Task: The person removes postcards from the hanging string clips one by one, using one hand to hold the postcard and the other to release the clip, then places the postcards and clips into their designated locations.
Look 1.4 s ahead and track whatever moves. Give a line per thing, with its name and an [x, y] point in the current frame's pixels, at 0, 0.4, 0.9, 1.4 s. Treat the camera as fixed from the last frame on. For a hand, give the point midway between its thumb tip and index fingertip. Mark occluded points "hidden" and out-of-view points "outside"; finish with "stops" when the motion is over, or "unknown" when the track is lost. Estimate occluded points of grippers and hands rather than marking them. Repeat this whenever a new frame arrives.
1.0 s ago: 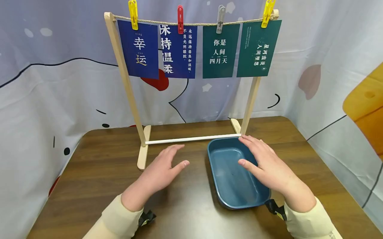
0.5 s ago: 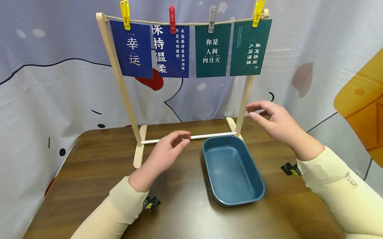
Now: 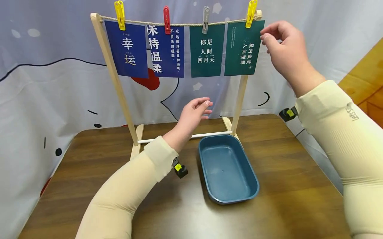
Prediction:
green postcard with sideways text: [243, 48] [243, 48] [244, 49] [244, 57]
left hand: [208, 101] [219, 84] [225, 76] [231, 76]
right hand: [258, 37] [257, 4] [248, 5] [246, 6]

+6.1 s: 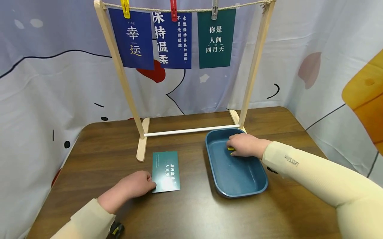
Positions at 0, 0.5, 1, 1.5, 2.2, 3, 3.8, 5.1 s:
left hand: [148, 184] [158, 181] [167, 183] [167, 185] [167, 179] [188, 125] [198, 81] [204, 70]
right hand: [228, 151] [229, 150] [228, 149] [228, 148] [227, 140] [232, 102] [227, 30] outside

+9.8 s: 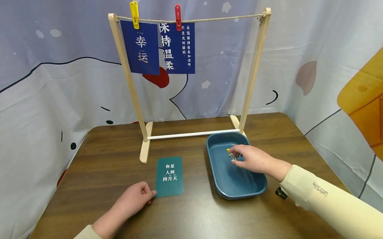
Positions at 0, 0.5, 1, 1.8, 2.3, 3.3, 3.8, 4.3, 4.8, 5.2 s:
left hand: [152, 192] [162, 182] [164, 186] [165, 186] [164, 186] [163, 173] [168, 125] [169, 95] [168, 79] [172, 72]
right hand: [228, 157] [230, 160] [232, 163] [232, 163] [232, 161] [224, 140] [216, 101] [205, 57] [189, 24] [178, 12]

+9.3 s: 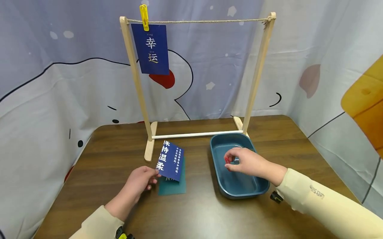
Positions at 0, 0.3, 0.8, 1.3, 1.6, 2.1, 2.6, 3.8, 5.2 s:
blue postcard reading 保持温柔: [170, 161] [169, 167] [171, 174] [174, 175] stops
red clothespin: [229, 159] [231, 168] [236, 171] [237, 170] [237, 168] [240, 170] [242, 172] [243, 174] [246, 173]
left hand: [156, 171] [155, 180] [157, 190] [157, 191] [161, 187] [169, 185] [169, 185] [169, 185] [165, 171]
right hand: [224, 164] [227, 172] [231, 174] [232, 174] [232, 172] [239, 173] [239, 175] [241, 172] [235, 142]

